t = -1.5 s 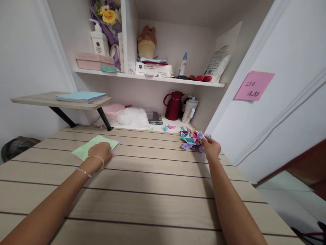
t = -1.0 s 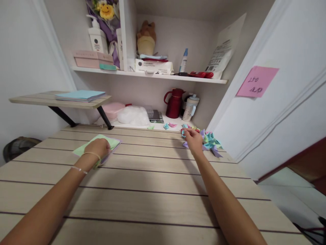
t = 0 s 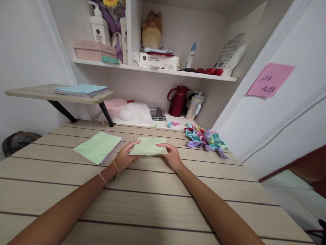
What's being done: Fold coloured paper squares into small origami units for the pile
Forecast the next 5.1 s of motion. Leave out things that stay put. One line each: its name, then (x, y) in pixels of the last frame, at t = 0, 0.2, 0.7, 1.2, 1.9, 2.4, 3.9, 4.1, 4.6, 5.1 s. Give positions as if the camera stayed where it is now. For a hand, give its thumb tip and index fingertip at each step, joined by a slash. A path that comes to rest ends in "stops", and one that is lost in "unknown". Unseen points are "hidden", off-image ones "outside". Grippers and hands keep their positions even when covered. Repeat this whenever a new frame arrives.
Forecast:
light green paper square: (149, 146) (148, 149) (145, 144) (146, 148) (147, 144) (154, 155) (147, 152) (148, 154) (149, 161) (144, 163)
left hand: (141, 154)/(141, 143) (142, 156)/(142, 150) (138, 146)/(128, 144) (145, 159)/(145, 151) (144, 152)/(140, 143) (144, 156)/(144, 152) (145, 158)/(146, 157) (145, 159)/(146, 160) (145, 154)/(148, 155) (144, 153)/(143, 153)
right hand: (158, 154)/(158, 146) (156, 157)/(155, 149) (159, 150)/(158, 140) (152, 160)/(150, 150) (153, 159)/(153, 157) (153, 160)/(151, 148) (151, 160)/(152, 155) (152, 158)/(154, 158) (153, 158)/(148, 156) (151, 161)/(150, 161)

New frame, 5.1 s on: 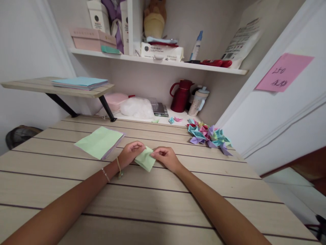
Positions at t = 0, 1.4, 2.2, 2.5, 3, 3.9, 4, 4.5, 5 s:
light green paper square: (146, 159) (151, 148) (148, 148) (145, 149) (146, 147) (151, 150) stops
right hand: (152, 157)/(152, 156) (158, 147)/(158, 145) (154, 151)/(151, 151) (153, 152)/(151, 152) (153, 154)/(149, 154) (155, 153)/(154, 150) (155, 153)/(154, 150) (156, 150)/(154, 148) (153, 155)/(151, 147)

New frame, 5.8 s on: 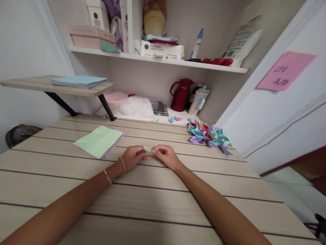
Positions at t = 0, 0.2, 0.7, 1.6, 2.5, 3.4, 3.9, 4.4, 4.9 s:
left hand: (148, 154)/(147, 157) (148, 154)/(148, 156) (148, 154)/(150, 150) (148, 153)/(147, 152) (145, 149)/(146, 148) (145, 149)/(145, 149) (147, 153)/(149, 153) (146, 152)/(148, 153) (147, 154)/(151, 155)
right hand: (153, 152)/(153, 155) (153, 153)/(152, 154) (157, 154)/(149, 151) (151, 156)/(149, 152) (155, 151)/(155, 149) (155, 150)/(154, 148) (154, 153)/(150, 150) stops

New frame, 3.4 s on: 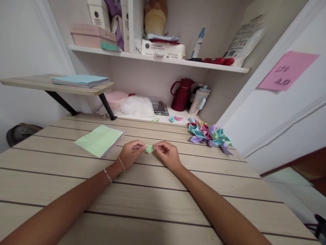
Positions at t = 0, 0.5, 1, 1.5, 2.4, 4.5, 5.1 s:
light green paper square: (149, 148) (148, 151) (148, 152) (149, 155) (149, 150) (189, 133) hidden
left hand: (146, 149)/(145, 148) (147, 152)/(149, 152) (146, 152)/(149, 153) (147, 154)/(151, 154) (149, 157)/(150, 153) (116, 142)/(109, 140) (113, 140)/(106, 140)
right hand: (156, 150)/(154, 147) (154, 153)/(150, 149) (152, 154)/(150, 150) (152, 154)/(148, 151) (152, 153)/(150, 153) (188, 134)/(190, 130) (178, 137)/(177, 132)

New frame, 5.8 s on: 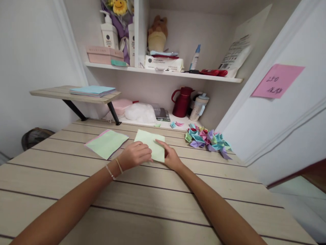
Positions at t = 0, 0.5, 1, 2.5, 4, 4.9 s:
light green paper square: (150, 145) (157, 142) (151, 142) (151, 144) (154, 151) (150, 144)
left hand: (152, 163)/(149, 160) (148, 150)/(146, 142) (143, 145)/(136, 142) (148, 152)/(149, 153) (148, 152)/(147, 151) (151, 156)/(150, 154)
right hand: (156, 159)/(156, 142) (164, 145)/(162, 150) (163, 147)/(160, 142) (157, 154)/(156, 154) (162, 148)/(159, 151) (158, 157)/(155, 154)

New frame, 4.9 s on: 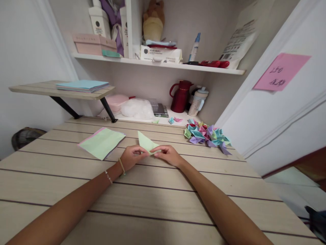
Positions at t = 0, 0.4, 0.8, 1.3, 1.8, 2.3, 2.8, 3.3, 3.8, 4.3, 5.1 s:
light green paper square: (147, 144) (149, 144) (148, 145) (151, 151) (151, 150) (150, 149) (154, 153) (155, 154) (154, 155) (153, 156) (156, 154)
left hand: (148, 155)/(148, 153) (148, 154)/(147, 150) (148, 153)/(139, 135) (149, 156)/(149, 153) (149, 156)/(149, 152) (148, 157)/(149, 150) (148, 159)/(148, 156) (149, 156)/(149, 155) (147, 151)/(148, 154) (147, 150)/(148, 153) (148, 154)/(149, 148)
right hand: (156, 156)/(153, 152) (158, 150)/(157, 148) (159, 146)/(155, 142) (157, 150)/(155, 151) (157, 151)/(154, 152) (157, 151)/(153, 152) (157, 154)/(159, 155) (156, 156)/(152, 149) (156, 154)/(154, 154) (154, 156)/(151, 156) (155, 150)/(154, 151)

